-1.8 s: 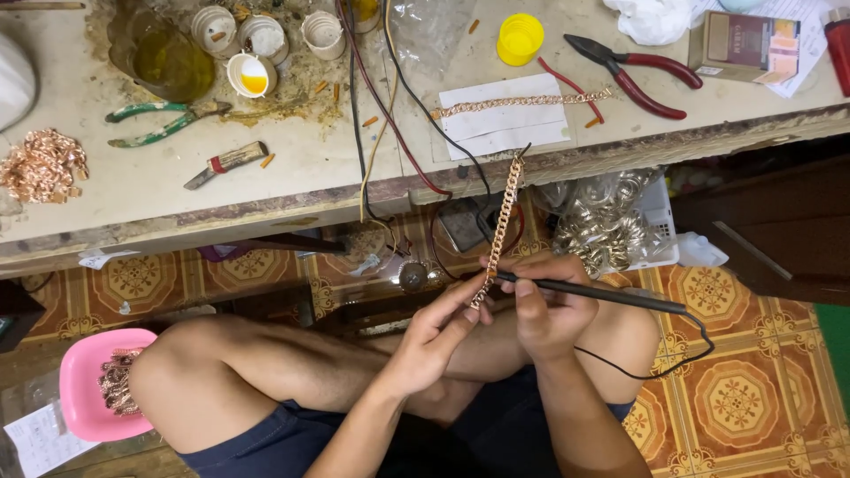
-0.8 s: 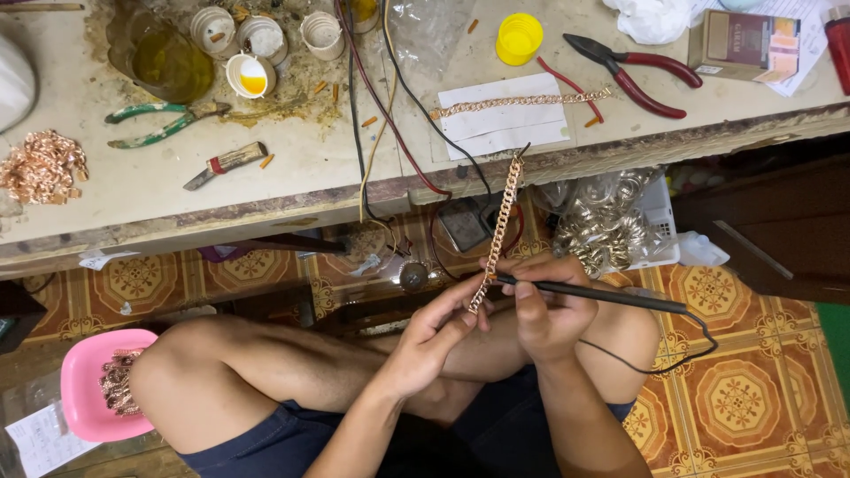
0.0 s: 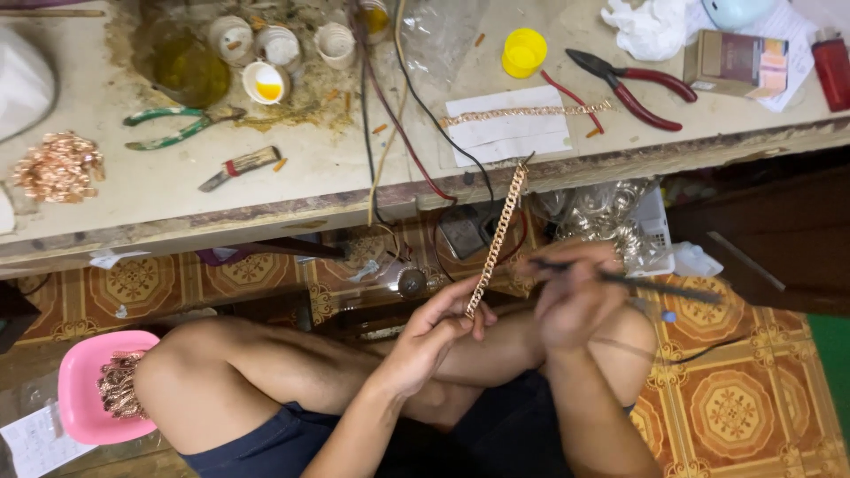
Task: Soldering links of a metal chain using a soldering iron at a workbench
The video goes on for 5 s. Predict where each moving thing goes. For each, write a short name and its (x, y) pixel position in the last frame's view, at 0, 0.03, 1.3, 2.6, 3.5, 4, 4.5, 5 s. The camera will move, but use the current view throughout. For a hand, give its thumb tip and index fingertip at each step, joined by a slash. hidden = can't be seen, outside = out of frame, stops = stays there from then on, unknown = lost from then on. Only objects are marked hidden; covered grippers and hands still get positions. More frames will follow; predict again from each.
black corded soldering iron: (624, 280) (642, 274) (306, 35) (601, 269) stops
left hand: (469, 322)/(482, 278) (468, 323)/(481, 278) (466, 293)/(476, 277) (466, 317)/(491, 263) stops
right hand: (584, 261)/(556, 256) (595, 249)/(568, 245) (263, 56)/(276, 66) (529, 268)/(532, 268) (530, 269)/(532, 269) (532, 265)/(533, 265) stops

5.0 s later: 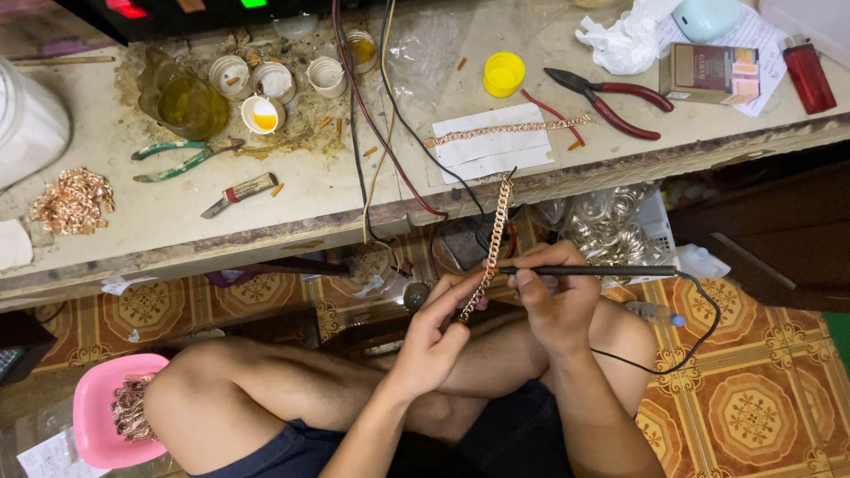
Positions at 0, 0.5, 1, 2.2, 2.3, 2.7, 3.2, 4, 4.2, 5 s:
right hand: (521, 266)/(524, 268) (520, 272)/(524, 272) (521, 276)/(524, 274) (515, 282)/(518, 276) (515, 280)/(518, 274) stops

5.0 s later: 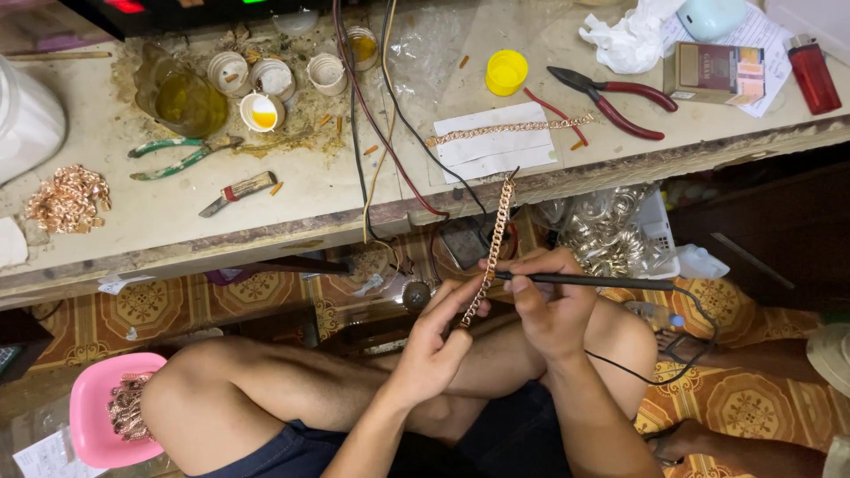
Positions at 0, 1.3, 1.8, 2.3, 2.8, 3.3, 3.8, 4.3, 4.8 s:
left hand: (464, 327)/(485, 274) (463, 320)/(486, 266) (458, 311)/(490, 261) (456, 312)/(492, 263) (458, 314)/(492, 265) (461, 318)/(492, 264) stops
right hand: (517, 277)/(519, 274) (525, 263)/(530, 263) (526, 260)/(527, 261) (527, 259)/(529, 260) (526, 259)/(527, 260) (528, 263)/(529, 265) (522, 263)/(524, 267) (524, 265)/(525, 266) (521, 276)/(526, 271)

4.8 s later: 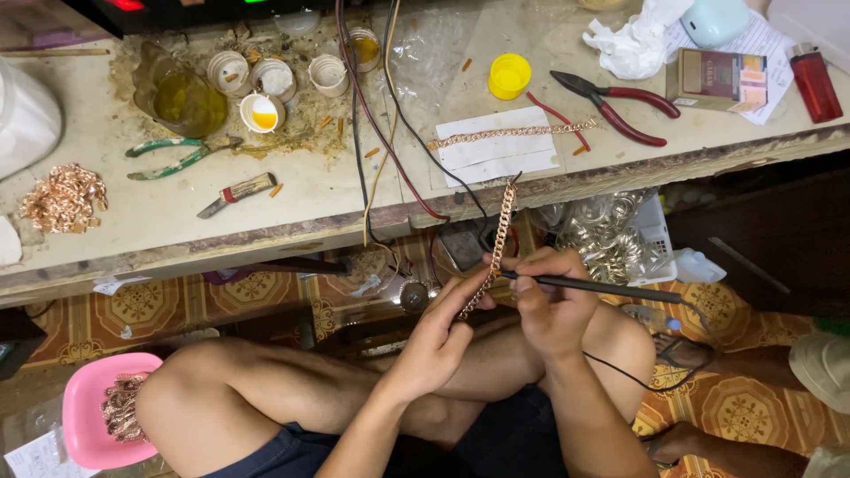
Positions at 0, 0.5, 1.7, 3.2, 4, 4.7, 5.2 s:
black corded soldering iron: (590, 285) (589, 285) (586, 285) (594, 271) stops
left hand: (465, 323)/(490, 267) (463, 324)/(490, 268) (463, 325)/(489, 268) (479, 326)/(488, 258) (480, 313)/(493, 259) (466, 321)/(493, 257) (464, 319)/(493, 254)
right hand: (522, 280)/(527, 275) (521, 279)/(524, 273) (521, 274)/(526, 270) (530, 259)/(534, 258) stops

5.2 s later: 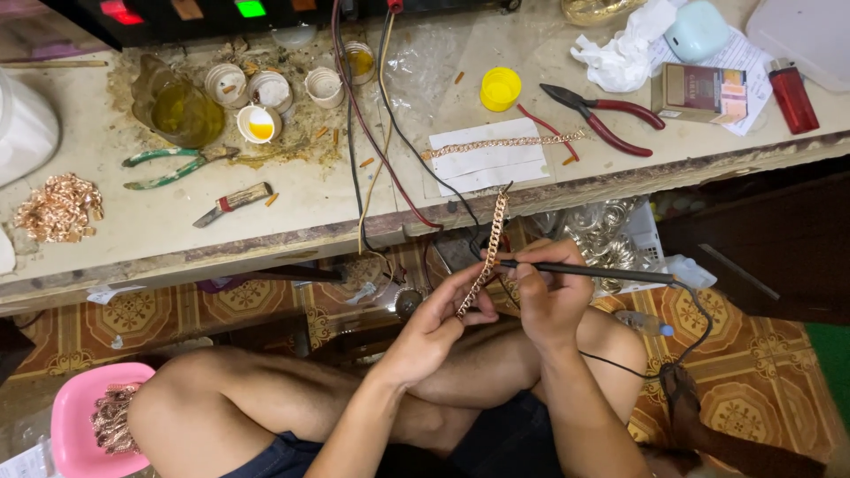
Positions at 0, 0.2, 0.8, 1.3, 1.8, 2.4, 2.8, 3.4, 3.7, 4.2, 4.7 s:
left hand: (458, 325)/(486, 260) (457, 320)/(484, 260) (456, 318)/(486, 259) (459, 317)/(486, 267) (464, 317)/(486, 268) (471, 319)/(486, 267) (465, 321)/(484, 268) (464, 323)/(486, 267) (462, 322)/(485, 267) (470, 322)/(485, 268) (476, 324)/(485, 267)

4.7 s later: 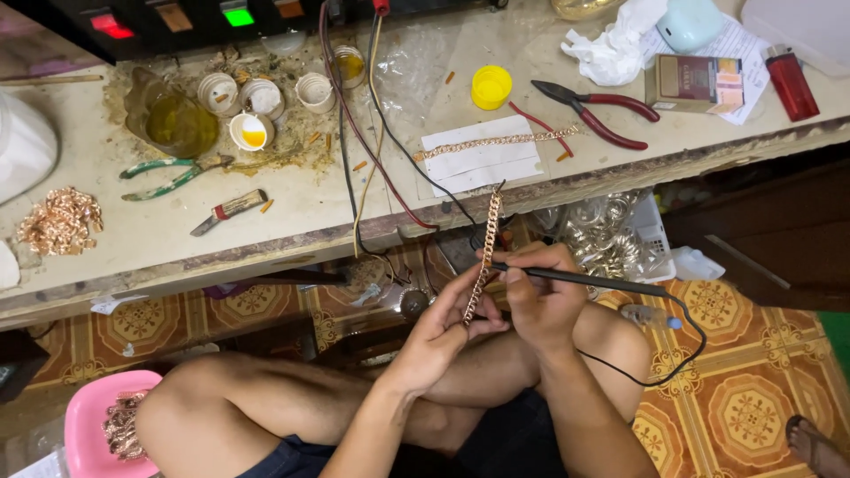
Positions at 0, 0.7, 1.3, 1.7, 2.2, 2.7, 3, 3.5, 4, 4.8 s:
black corded soldering iron: (578, 279) (574, 281) (583, 271) (585, 257) stops
left hand: (475, 325)/(482, 267) (476, 336)/(480, 266) (475, 337)/(481, 263) (479, 322)/(484, 258) (473, 318)/(484, 259) (466, 316)/(484, 260) (458, 319)/(483, 256) (459, 319)/(486, 256) (464, 323)/(486, 258) (463, 325)/(483, 259)
right hand: (514, 268)/(516, 267) (510, 270)/(512, 266) (519, 262)/(521, 261) (523, 250)/(526, 254) (524, 250)/(527, 252) (525, 247)/(525, 248) stops

